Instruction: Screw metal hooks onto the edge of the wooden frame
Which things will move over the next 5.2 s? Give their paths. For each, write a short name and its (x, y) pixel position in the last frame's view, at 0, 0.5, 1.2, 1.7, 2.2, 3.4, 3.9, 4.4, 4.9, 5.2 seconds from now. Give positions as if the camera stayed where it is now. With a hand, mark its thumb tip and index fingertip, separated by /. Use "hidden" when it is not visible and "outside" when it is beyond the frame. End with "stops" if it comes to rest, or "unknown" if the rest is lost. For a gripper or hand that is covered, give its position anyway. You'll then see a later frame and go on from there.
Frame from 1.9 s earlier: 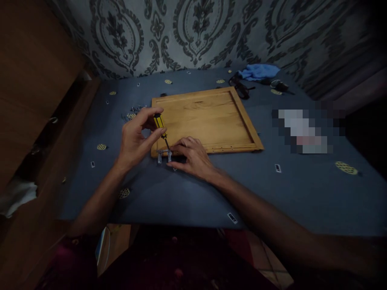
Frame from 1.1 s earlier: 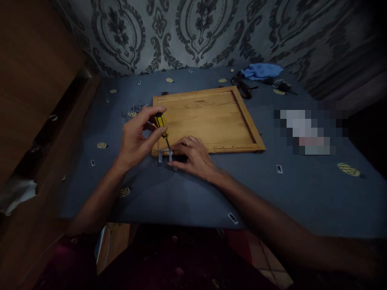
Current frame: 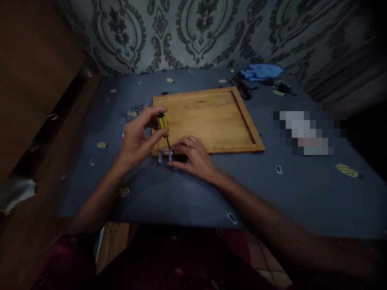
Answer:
left hand: (171, 130)/(169, 112) (171, 132)/(168, 113) (163, 130)/(158, 112) (165, 134)/(161, 114) (171, 139)/(164, 116) (167, 137)/(157, 109) (168, 142)/(161, 110) (172, 142)/(166, 113) stops

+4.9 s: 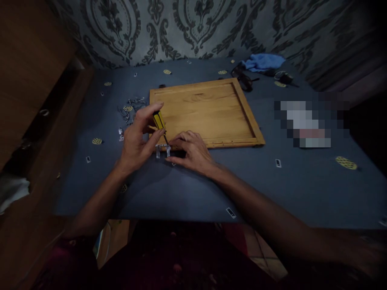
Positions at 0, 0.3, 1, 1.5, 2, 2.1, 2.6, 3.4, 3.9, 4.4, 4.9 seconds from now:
left hand: (167, 136)/(161, 105) (169, 137)/(162, 107) (161, 129)/(152, 100) (165, 134)/(157, 103) (166, 133)/(157, 105) (164, 134)/(156, 106) (167, 135)/(157, 108) (167, 134)/(159, 108) (167, 133)/(156, 107) (165, 133)/(158, 105) (161, 129)/(154, 102)

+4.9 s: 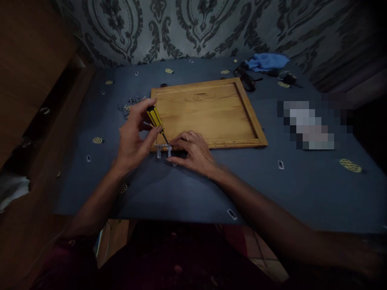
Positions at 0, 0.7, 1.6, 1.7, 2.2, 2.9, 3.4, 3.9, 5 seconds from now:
left hand: (163, 129)/(156, 102) (170, 136)/(161, 105) (167, 132)/(156, 102) (166, 132)/(154, 101) (168, 135)/(157, 103) (168, 134)/(157, 107) (167, 131)/(154, 107) (168, 134)/(157, 108) (167, 127)/(162, 105)

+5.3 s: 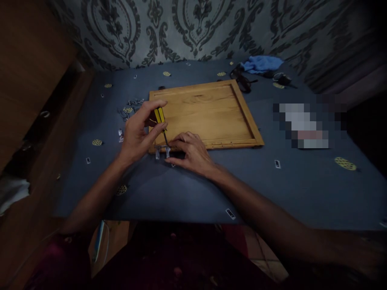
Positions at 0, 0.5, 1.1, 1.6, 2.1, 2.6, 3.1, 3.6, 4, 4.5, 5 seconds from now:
left hand: (168, 126)/(169, 104) (174, 128)/(176, 103) (162, 127)/(156, 102) (163, 129)/(156, 104) (170, 127)/(163, 105) (180, 126)/(181, 109) (175, 124)/(173, 103) (168, 127)/(161, 106) (169, 130)/(164, 108) (166, 125)/(165, 109) (165, 128)/(166, 106)

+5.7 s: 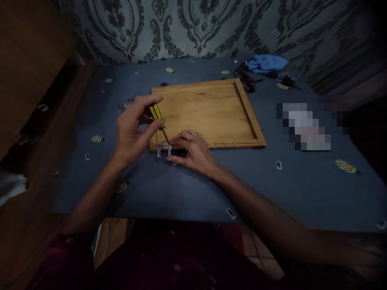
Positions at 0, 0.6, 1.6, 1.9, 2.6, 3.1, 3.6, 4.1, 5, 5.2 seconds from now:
left hand: (165, 121)/(163, 100) (170, 127)/(169, 105) (170, 125)/(171, 106) (168, 125)/(169, 106) (168, 123)/(164, 104) (166, 121)/(161, 101) (169, 124)/(166, 105) (171, 124)/(167, 107) (174, 123)/(174, 109) (171, 123)/(172, 107)

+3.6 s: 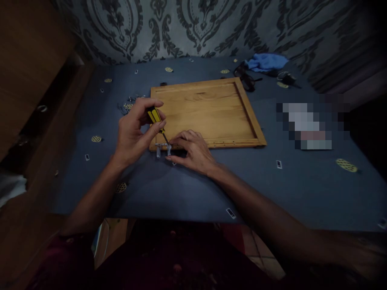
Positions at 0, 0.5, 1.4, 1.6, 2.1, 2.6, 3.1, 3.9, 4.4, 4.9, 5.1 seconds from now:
yellow and black screwdriver: (159, 124) (160, 125) (164, 126) (163, 125) (159, 124) (162, 125) (160, 125) (158, 123) (161, 126) (153, 118) (159, 119)
left hand: (168, 125)/(165, 105) (170, 124)/(166, 107) (173, 123)/(173, 109) (170, 123)/(171, 107) (166, 122)/(166, 104) (169, 124)/(170, 108) (170, 125)/(162, 111) (165, 122)/(162, 103) (170, 126)/(166, 109) (160, 114)/(151, 102) (162, 114)/(151, 114)

